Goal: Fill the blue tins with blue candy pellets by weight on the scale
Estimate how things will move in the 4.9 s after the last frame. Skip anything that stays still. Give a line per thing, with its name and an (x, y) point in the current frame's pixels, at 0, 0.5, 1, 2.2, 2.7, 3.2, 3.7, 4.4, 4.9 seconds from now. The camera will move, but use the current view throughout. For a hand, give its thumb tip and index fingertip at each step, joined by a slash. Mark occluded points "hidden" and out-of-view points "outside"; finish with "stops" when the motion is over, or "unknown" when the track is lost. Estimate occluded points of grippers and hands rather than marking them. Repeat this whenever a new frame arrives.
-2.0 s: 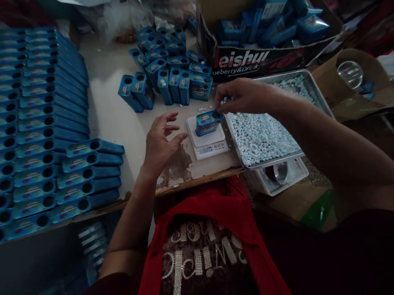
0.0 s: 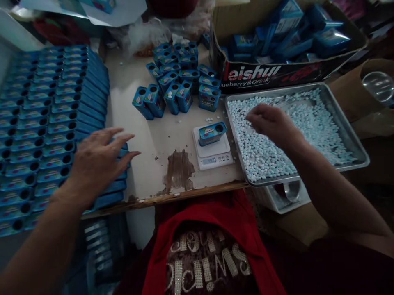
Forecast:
blue candy tin: (212, 134) (212, 134) (212, 134) (212, 134) (212, 134) (212, 134) (261, 125) (257, 129) (214, 135)
left hand: (139, 148)/(138, 138) (187, 121)/(190, 123) (211, 126)/(213, 124) (206, 102)/(201, 98) (227, 168)/(231, 168) (190, 153)/(178, 138) (252, 132)/(259, 117) (253, 136)/(252, 123) (215, 142)/(199, 122)
right hand: (237, 122)/(245, 124) (259, 131)/(258, 131) (213, 115)/(215, 121) (259, 149)/(259, 137) (270, 149)/(269, 143) (245, 149)/(248, 147) (320, 98)/(304, 108) (308, 105)/(307, 116) (270, 129)/(276, 130)

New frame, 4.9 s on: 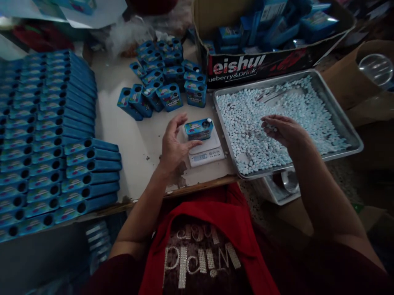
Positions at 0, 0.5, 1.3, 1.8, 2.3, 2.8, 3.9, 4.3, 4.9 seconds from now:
blue candy tin: (199, 129) (198, 130) (200, 128) (254, 120) (241, 117) (199, 130) (199, 130) (199, 130) (208, 127)
left hand: (202, 136)/(185, 117) (161, 131)/(147, 126) (200, 135)/(190, 125) (240, 114)/(250, 116) (225, 120)/(226, 112) (201, 138)/(184, 128) (162, 145)/(151, 136) (173, 143)/(164, 133) (209, 131)/(208, 122)
right hand: (259, 119)/(265, 119) (271, 117)/(281, 118) (266, 107)/(257, 119) (252, 116)/(248, 117) (244, 117)/(244, 116) (230, 116)/(233, 121) (203, 109)/(216, 104) (205, 110)/(215, 106) (236, 120)/(236, 120)

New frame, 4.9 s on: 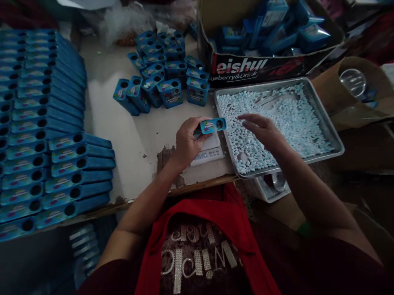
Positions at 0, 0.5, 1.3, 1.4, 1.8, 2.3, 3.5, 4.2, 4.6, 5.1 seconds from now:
blue candy tin: (211, 126) (219, 122) (72, 119) (72, 124) (82, 130) stops
blue candy tin: (171, 93) (171, 93) (174, 94) (175, 94) (200, 111) (203, 129) (245, 122) (248, 124) (231, 121) (206, 129)
left hand: (211, 130)/(211, 122) (212, 128)/(212, 118) (80, 123)/(84, 112) (81, 126)/(88, 115) (107, 144)/(101, 129) (127, 152)/(131, 125) (249, 130)/(252, 117) (246, 129)/(252, 119) (234, 127)/(231, 112) (207, 137)/(197, 120)
right hand: (237, 121)/(237, 121) (227, 125)/(227, 120) (177, 92)/(178, 86) (178, 93)/(180, 89) (199, 109)/(202, 112) (242, 137)/(244, 119) (296, 74)/(271, 84) (346, 88)/(294, 106) (290, 111)/(281, 118) (239, 146)/(234, 133)

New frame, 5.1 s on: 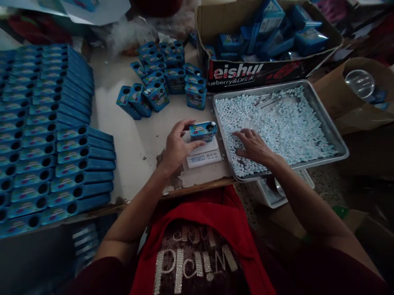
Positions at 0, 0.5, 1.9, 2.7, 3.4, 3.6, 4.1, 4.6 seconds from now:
blue candy tin: (203, 132) (202, 132) (232, 123) (196, 130) (196, 130) (195, 128) (222, 125) (200, 125)
left hand: (204, 140)/(194, 123) (175, 139)/(168, 127) (232, 130)/(230, 116) (175, 136)/(163, 126) (182, 142)/(170, 122) (196, 140)/(180, 122) (212, 127)/(222, 122) (203, 131)/(192, 121)
right hand: (238, 148)/(233, 136) (257, 120)/(258, 128) (287, 96)/(277, 104) (235, 153)/(235, 136) (241, 138)/(246, 135) (235, 135)/(238, 132) (234, 121)/(230, 123) (226, 121)/(224, 118)

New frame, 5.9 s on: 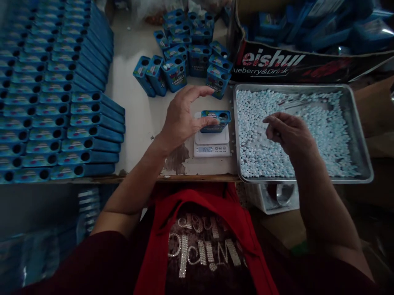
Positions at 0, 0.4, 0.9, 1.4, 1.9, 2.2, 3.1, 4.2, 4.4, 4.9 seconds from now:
blue candy tin: (215, 121) (221, 119) (218, 119) (219, 113) (97, 53) (103, 82) (106, 90) stops
blue candy tin: (175, 75) (175, 75) (175, 75) (175, 75) (176, 74) (178, 77) (215, 117) stops
left hand: (222, 124)/(212, 95) (222, 135)/(228, 105) (212, 125)/(221, 113) (215, 118)/(219, 106) (109, 58)/(100, 40) (105, 81)/(108, 73) (173, 137)/(177, 125) (210, 116)/(207, 109) (215, 114)/(212, 110) (201, 104)/(193, 100)
right hand: (262, 115)/(263, 123) (268, 121)/(271, 118) (242, 117)/(242, 115) (237, 118)/(236, 115) (193, 74)/(186, 68) (185, 73)/(182, 73) (243, 132)/(241, 126) (257, 138)/(261, 134) (250, 128)/(252, 126) (226, 108)/(219, 112)

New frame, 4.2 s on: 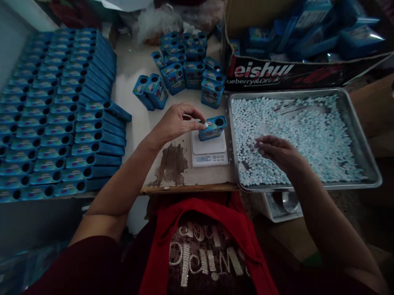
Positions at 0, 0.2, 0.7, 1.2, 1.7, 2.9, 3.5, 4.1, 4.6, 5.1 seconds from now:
blue candy tin: (212, 128) (211, 128) (211, 128) (211, 128) (211, 128) (85, 60) (114, 106) hidden hidden hidden
blue candy tin: (156, 91) (156, 91) (156, 91) (156, 91) (156, 91) (156, 91) (156, 98) (206, 128) stops
left hand: (205, 127)/(202, 121) (210, 125)/(207, 122) (196, 117)/(188, 114) (179, 125)/(170, 117) (187, 138)/(180, 131) (93, 68)/(81, 45) (125, 105)/(124, 100) unknown
right hand: (253, 147)/(257, 141) (244, 137)/(247, 135) (220, 119)/(214, 123) (238, 111)/(228, 116) (245, 158)/(242, 155) (201, 112)/(199, 110) (166, 94)/(166, 93) (243, 115)/(243, 116) (239, 119)/(246, 112) unknown

